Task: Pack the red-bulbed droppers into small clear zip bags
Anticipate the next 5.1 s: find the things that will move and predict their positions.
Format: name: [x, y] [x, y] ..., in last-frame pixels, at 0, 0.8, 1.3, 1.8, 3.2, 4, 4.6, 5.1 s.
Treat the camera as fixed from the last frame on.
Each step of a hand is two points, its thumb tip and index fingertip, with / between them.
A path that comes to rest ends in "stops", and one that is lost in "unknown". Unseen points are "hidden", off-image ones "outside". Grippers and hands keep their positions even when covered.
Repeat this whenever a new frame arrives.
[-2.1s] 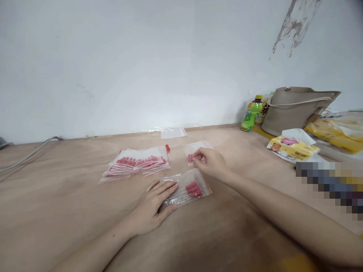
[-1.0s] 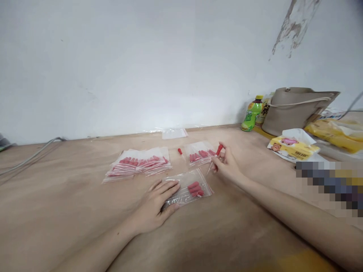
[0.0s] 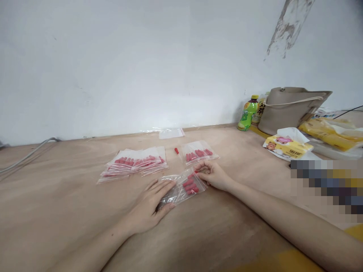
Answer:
red-bulbed dropper: [179, 154] [179, 154] [189, 147] [209, 162] [187, 178] hidden hidden hidden
clear zip bag of droppers: [183, 187] [183, 187] [183, 190] [184, 190] [183, 190] [185, 191] [191, 153] [161, 157]
right hand: [196, 175]/[197, 171] [184, 156]/[184, 153] [188, 146]/[190, 133] [207, 161]/[216, 157] [195, 175]/[197, 174] [193, 182]/[193, 172] [204, 148]/[207, 144] [200, 147]/[201, 148]

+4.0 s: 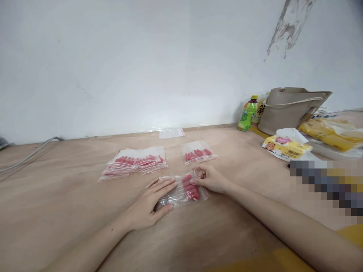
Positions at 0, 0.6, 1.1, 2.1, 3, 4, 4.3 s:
clear zip bag of droppers: [183, 190] [189, 153] [160, 157] stops
clear zip bag of droppers: [199, 152] [196, 151] [194, 151] [179, 155] [185, 155] stops
stack of filled zip bags: [135, 162] [135, 162] [135, 162] [105, 165] [101, 167] stops
left hand: [172, 206]/[179, 184] [171, 202]/[174, 178] [171, 201]/[175, 184] [155, 166]/[155, 159] [179, 168]/[181, 168] [175, 166]/[176, 168] [177, 166]/[178, 168]
right hand: [191, 181]/[192, 171] [203, 148]/[206, 144] [199, 147]/[201, 148] [179, 156]/[177, 154] [199, 165]/[194, 162] [197, 162]/[197, 165] [196, 162]/[196, 165]

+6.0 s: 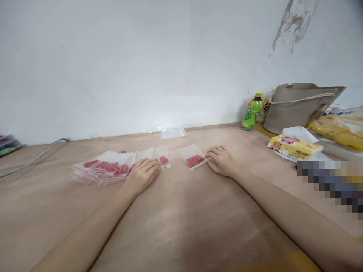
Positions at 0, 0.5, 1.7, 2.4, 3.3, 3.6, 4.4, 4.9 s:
clear zip bag of droppers: [161, 158] [165, 159] [180, 158] [181, 158] [182, 157] [182, 158] [212, 150] [213, 150]
clear zip bag of droppers: [192, 157] [203, 151] [220, 149] [220, 149] [220, 149] [220, 149] hidden hidden
clear zip bag of droppers: [143, 157] [143, 157] [143, 157] [143, 157] [143, 157] [143, 157] [144, 161] [171, 159]
left hand: [160, 168]/[162, 167] [171, 171]/[171, 164] [177, 169]/[180, 163] [189, 166]/[191, 167] [175, 168]/[176, 169] [172, 167]/[173, 169] [156, 170]/[152, 159] [183, 170]/[181, 156]
right hand: [207, 160]/[205, 158] [202, 162]/[200, 158] [196, 163]/[192, 162] [194, 163]/[194, 165] [198, 162]/[199, 165] [197, 163]/[197, 164] [227, 152]/[225, 155] [202, 161]/[198, 157]

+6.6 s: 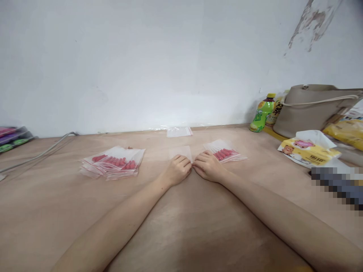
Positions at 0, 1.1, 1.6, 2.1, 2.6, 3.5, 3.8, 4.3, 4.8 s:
clear zip bag of droppers: [180, 156] [182, 159] [213, 148] [228, 149] stops
clear zip bag of droppers: hidden hidden [133, 156] [137, 157] [173, 161] [180, 159] stops
left hand: [191, 165]/[191, 169] [174, 170]/[174, 171] [138, 164]/[137, 162] [141, 162]/[143, 161] [173, 175]/[173, 159] [175, 169]/[175, 171] [186, 170]/[187, 170] [190, 167]/[189, 171] [175, 169]/[174, 170]
right hand: [194, 165]/[194, 167] [195, 165]/[193, 167] [225, 150]/[220, 151] [248, 157]/[239, 151] [192, 176]/[184, 165] [194, 167]/[194, 167] [193, 166]/[195, 170] [193, 166]/[195, 170] [195, 165]/[197, 168]

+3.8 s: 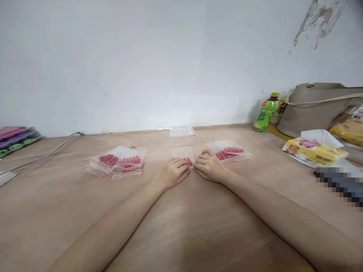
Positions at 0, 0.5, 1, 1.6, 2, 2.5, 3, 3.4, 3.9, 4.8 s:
clear zip bag of droppers: [183, 158] [182, 156] [184, 158] [184, 158] [203, 150] [219, 153] stops
clear zip bag of droppers: [133, 157] [133, 157] [133, 157] [133, 157] [133, 157] [150, 158] [167, 159] [181, 160] [184, 159] [184, 157]
left hand: [189, 169]/[190, 169] [192, 166]/[191, 170] [177, 168]/[177, 170] [180, 172]/[176, 170] [174, 168]/[175, 165] [164, 168]/[162, 156] unknown
right hand: [195, 165]/[198, 169] [195, 165]/[198, 169] [198, 164]/[200, 167] [198, 164]/[193, 165] [216, 155]/[209, 155] [234, 160]/[228, 158] [202, 168]/[200, 167] [198, 167]/[192, 159] [199, 169]/[197, 171] [198, 166]/[199, 170]

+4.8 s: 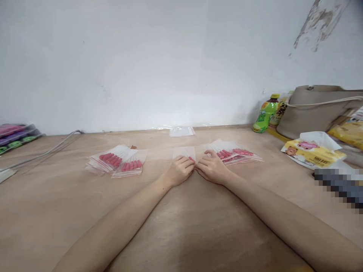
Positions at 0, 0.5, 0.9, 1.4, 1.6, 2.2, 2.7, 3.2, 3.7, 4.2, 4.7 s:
clear zip bag of droppers: [184, 156] [185, 157] [186, 157] [189, 157] [202, 151] [224, 151] stops
clear zip bag of droppers: [131, 164] [131, 164] [131, 164] [131, 164] [131, 164] [132, 161] [159, 160] [182, 158] stops
left hand: [194, 166]/[194, 170] [189, 166]/[188, 169] [176, 166]/[175, 168] [177, 167]/[176, 167] [176, 166]/[175, 166] [152, 171]/[153, 164] [171, 175]/[169, 162] [181, 173]/[184, 161] [184, 171]/[187, 163] [191, 165]/[194, 167] [191, 165]/[190, 168]
right hand: [197, 166]/[199, 169] [200, 164]/[201, 167] [200, 164]/[203, 167] [200, 161]/[199, 165] [215, 153]/[213, 157] [232, 162]/[229, 154] [195, 169]/[193, 164] [196, 170]/[190, 164] [196, 164]/[195, 167] stops

